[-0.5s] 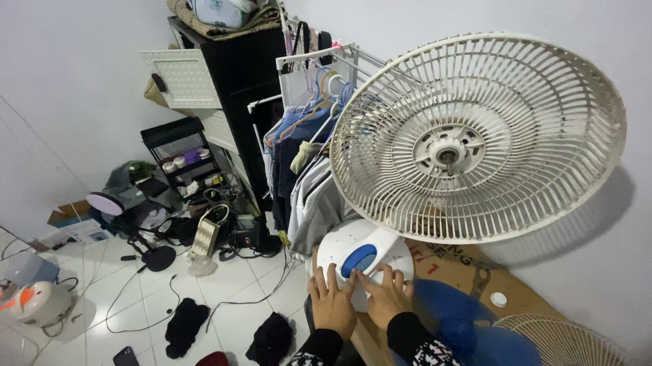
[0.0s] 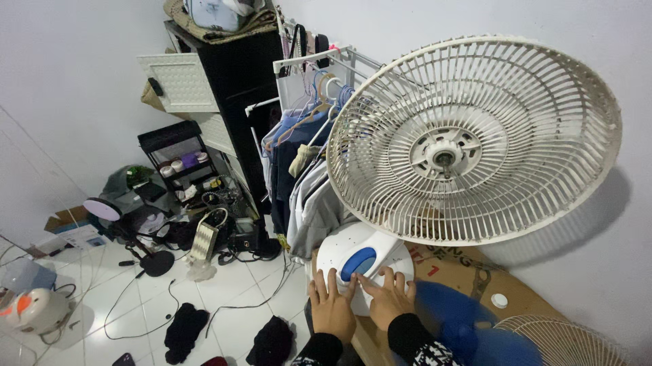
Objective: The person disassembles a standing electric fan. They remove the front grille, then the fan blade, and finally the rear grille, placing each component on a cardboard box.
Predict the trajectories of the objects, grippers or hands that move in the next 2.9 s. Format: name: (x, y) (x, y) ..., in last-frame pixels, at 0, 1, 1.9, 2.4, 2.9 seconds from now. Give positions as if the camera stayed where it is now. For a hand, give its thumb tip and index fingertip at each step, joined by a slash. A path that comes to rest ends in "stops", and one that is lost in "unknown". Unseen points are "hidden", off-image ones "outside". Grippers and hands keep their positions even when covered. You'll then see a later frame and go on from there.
white electric fan with rear grille: (443, 165) (433, 164) (423, 164) stops
left hand: (348, 308)/(353, 274) (353, 296)/(353, 271) (345, 212)/(306, 166) (342, 204)/(305, 155) (370, 207)/(334, 152)
right hand: (377, 302)/(358, 277) (407, 282)/(409, 268) (523, 215)/(556, 201) (537, 231)/(557, 201) (517, 214)/(578, 190)

